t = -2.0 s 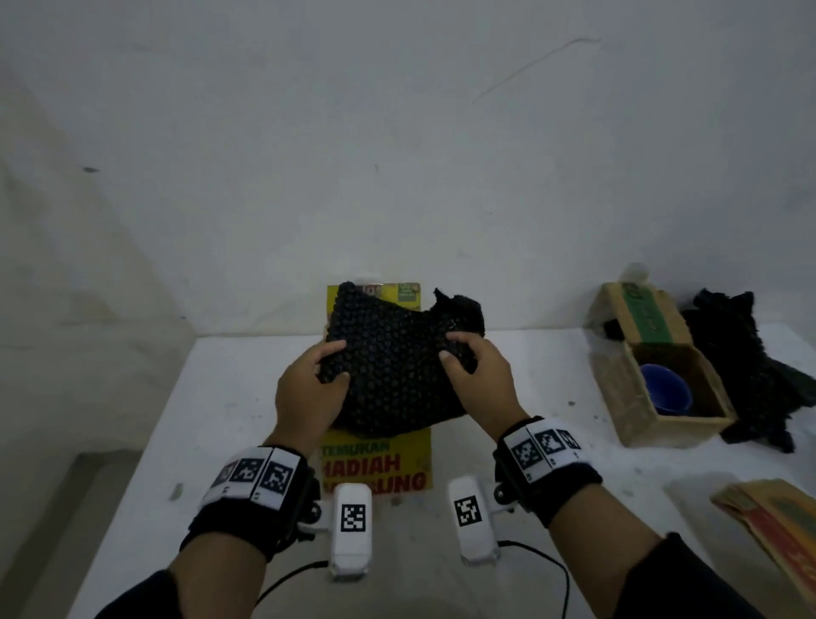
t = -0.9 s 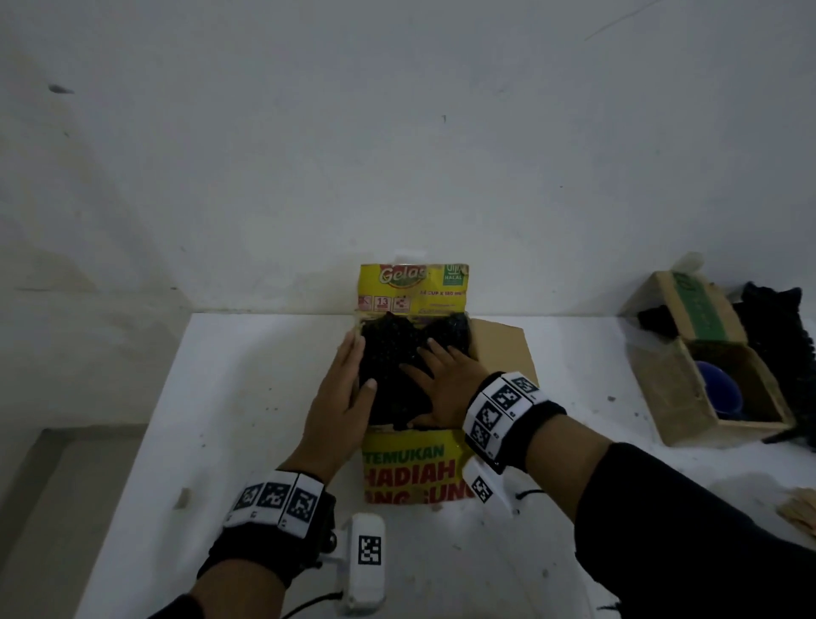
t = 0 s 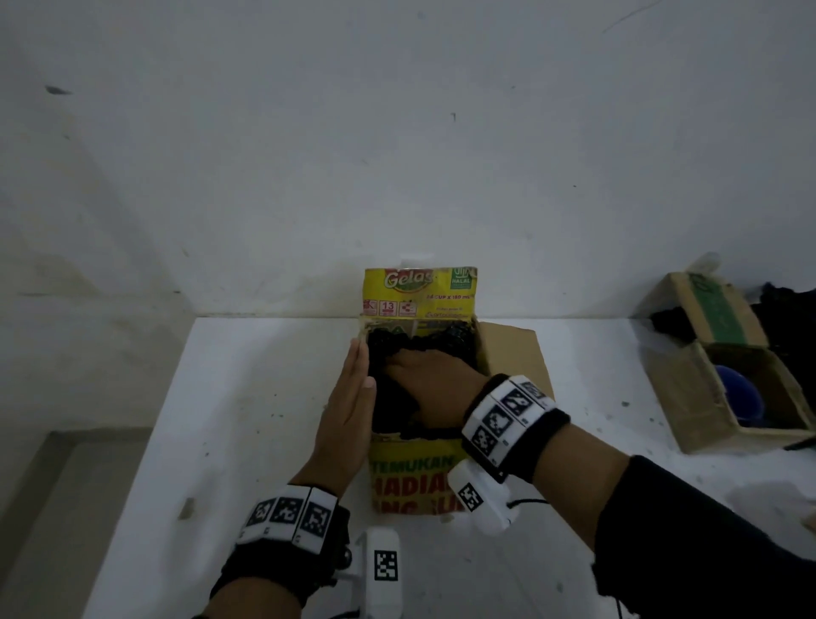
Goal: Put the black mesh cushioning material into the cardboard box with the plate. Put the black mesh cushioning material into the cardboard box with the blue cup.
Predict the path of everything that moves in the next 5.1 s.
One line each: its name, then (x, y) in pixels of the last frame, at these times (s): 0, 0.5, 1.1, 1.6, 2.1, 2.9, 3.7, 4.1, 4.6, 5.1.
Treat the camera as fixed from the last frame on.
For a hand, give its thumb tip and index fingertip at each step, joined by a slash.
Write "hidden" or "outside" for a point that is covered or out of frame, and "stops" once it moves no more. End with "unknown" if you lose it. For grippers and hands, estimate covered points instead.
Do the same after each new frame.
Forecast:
black mesh sheet: (405, 364) (409, 371) (405, 373) (424, 381) hidden hidden hidden hidden hidden hidden
cardboard box with yellow printed flaps: (421, 406) (422, 403) (421, 403) (423, 398) (424, 397) (419, 377) (419, 373) (421, 374) (417, 370) (396, 373)
left hand: (372, 379)/(364, 342) (370, 379)/(363, 341) (374, 377)/(364, 340) (319, 390)/(304, 376) (330, 440)/(384, 405) (379, 411)/(346, 360) (377, 413)/(353, 363) (377, 414)/(357, 366) (375, 413)/(360, 376) (747, 565)/(728, 494)
right hand: (404, 412)/(384, 364) (414, 408)/(452, 413) (412, 416)/(424, 362) (531, 387)/(547, 341) (508, 445)/(477, 410) (456, 326)/(490, 260) (430, 485)/(420, 402) (438, 454)/(414, 400) (449, 467)/(427, 406) (769, 567)/(730, 519)

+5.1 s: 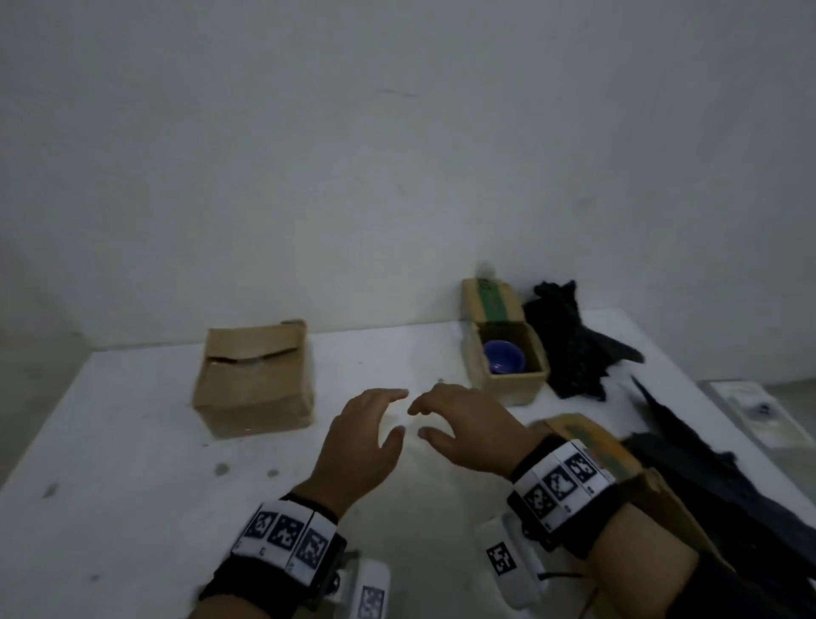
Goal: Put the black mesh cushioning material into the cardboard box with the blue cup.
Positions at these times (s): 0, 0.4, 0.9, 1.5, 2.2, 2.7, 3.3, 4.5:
black mesh strip: hidden (692, 468) (727, 477) (751, 421) (632, 507) (612, 533) (602, 528) (602, 525)
left hand: (404, 427)/(408, 391) (698, 473)/(699, 448) (723, 492)/(729, 448) (723, 407)/(729, 405) (614, 514)/(626, 484) (607, 525)/(575, 469) (620, 478)/(603, 463) (609, 480)/(603, 463)
right hand: (418, 427)/(408, 406) (717, 485)/(688, 472) (740, 496)/(727, 459) (771, 426)/(751, 405) (664, 475)/(646, 479) (621, 523)/(613, 516) (617, 552)/(599, 541) (613, 556)/(585, 537)

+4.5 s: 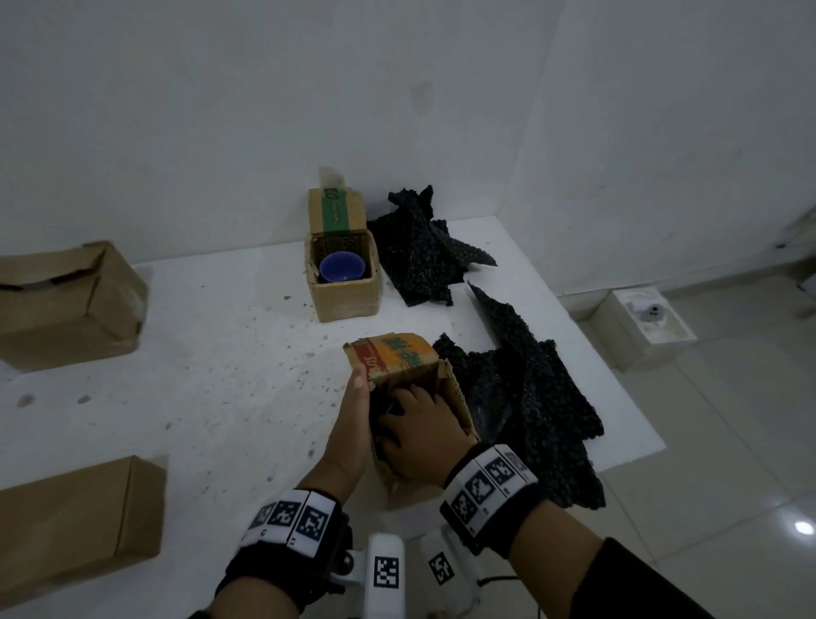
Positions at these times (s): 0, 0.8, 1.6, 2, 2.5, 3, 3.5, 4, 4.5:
black mesh strip: (385, 411) (393, 429) hidden hidden hidden hidden hidden hidden hidden
pointed black mesh strip: (511, 338) (507, 319) (499, 303) (414, 354) (387, 406) (380, 418) (373, 436) (379, 430) (378, 409)
left hand: (363, 366)/(379, 354) (555, 396)/(513, 354) (504, 319)/(510, 278) (394, 367)/(420, 349) (395, 419)/(378, 393) (377, 432)/(365, 375) (354, 400)/(367, 374) (360, 398)/(378, 380) (357, 400)/(365, 372)
right hand: (379, 435)/(377, 424) (544, 403)/(521, 380) (552, 287)/(544, 281) (465, 365)/(452, 331) (427, 426)/(431, 416) (395, 413)/(399, 410) (382, 447)/(373, 439) (394, 451)/(379, 440) (389, 437)/(403, 398)

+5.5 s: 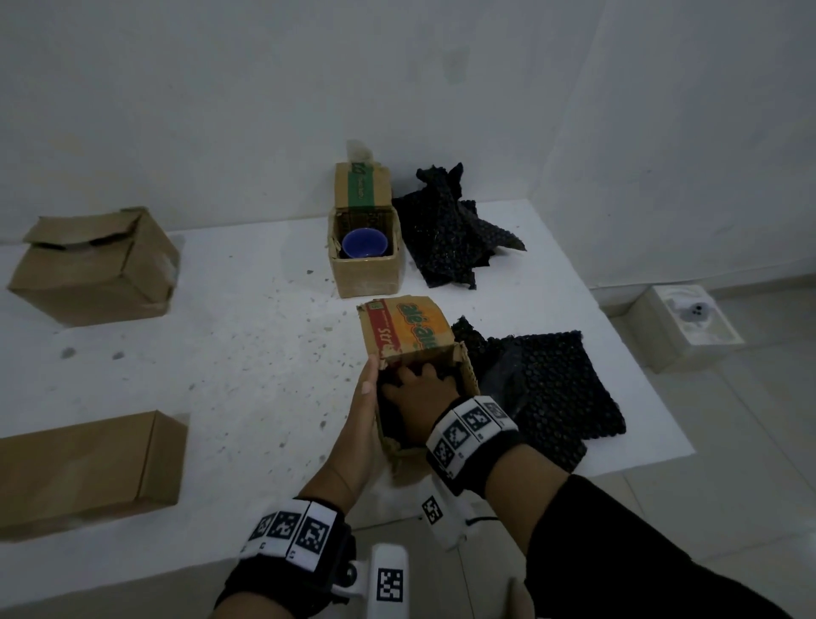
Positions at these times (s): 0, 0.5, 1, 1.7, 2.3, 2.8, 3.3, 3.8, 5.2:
pointed black mesh strip: (394, 411) (406, 372) (417, 367) hidden hidden hidden hidden hidden hidden
small black mesh piece: hidden hidden (532, 396) (525, 334) (451, 423) (433, 435) (413, 443) (402, 441) hidden
left hand: (373, 374)/(389, 346) (410, 373)/(396, 347) (539, 407)/(516, 348) (529, 341)/(532, 324) (435, 424)/(446, 409) (405, 390)/(385, 355) (381, 385)/(372, 361) (379, 391)/(372, 363) (504, 358)/(492, 318)
right hand: (392, 432)/(384, 391) (437, 388)/(422, 356) (526, 396)/(491, 357) (531, 335)/(532, 331) (469, 401)/(448, 413) (438, 412)/(443, 402) (394, 437)/(448, 450) (392, 425)/(435, 459) (516, 402)/(523, 368)

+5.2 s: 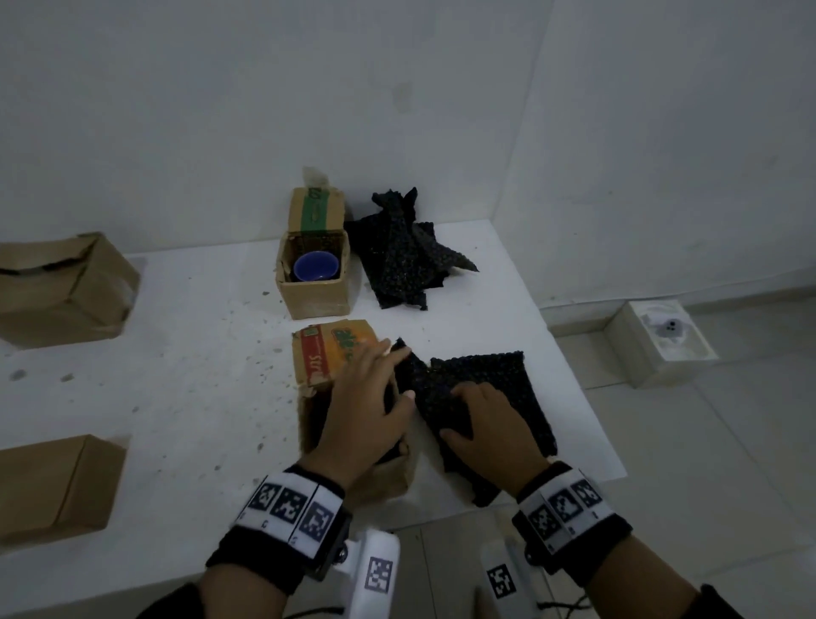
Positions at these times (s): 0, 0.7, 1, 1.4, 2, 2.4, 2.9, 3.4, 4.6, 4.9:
ragged black mesh strip: (433, 393) (478, 363) (452, 292) (352, 366) (333, 402) (317, 414) (317, 426) (341, 405) (333, 398) (333, 398)
square black mesh sheet: (500, 389) (500, 389) (500, 389) (500, 389) (500, 389) (500, 389) (500, 389) (500, 389) (490, 398) (491, 406)
left hand: (417, 385)/(411, 345) (457, 350)/(470, 340) (435, 290)/(422, 276) (306, 387)/(330, 376) (312, 428)/(321, 387) (311, 425)/(305, 376) (281, 399)/(296, 375) (288, 401)/(302, 374) (427, 389)/(420, 344) (488, 410)/(467, 369)
right hand: (439, 426)/(450, 392) (492, 372)/(504, 381) (483, 313)/(486, 309) (398, 356)/(378, 354) (351, 428)/(352, 400) (328, 403)/(330, 395) (304, 434)/(328, 431) (311, 459)/(330, 461) (442, 424)/(445, 397) (523, 424)/(537, 393)

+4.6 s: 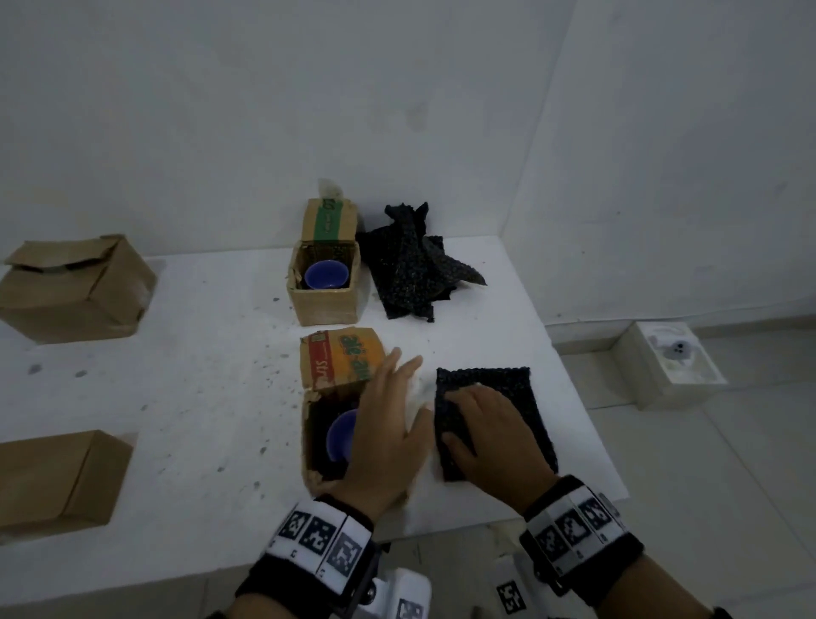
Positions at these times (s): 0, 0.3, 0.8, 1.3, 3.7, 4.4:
square black mesh sheet: (492, 411) (493, 420) (490, 430) (461, 348) (348, 425) (348, 424)
left hand: (431, 399)/(426, 354) (491, 424)/(470, 381) (471, 425)/(435, 399) (429, 355)/(400, 317) (290, 410)/(310, 389) (290, 410)/(305, 384)
right hand: (444, 435)/(447, 408) (524, 439)/(540, 409) (522, 420)/(523, 423) (505, 355)/(497, 331) (340, 447)/(333, 403) (322, 458)/(357, 405)

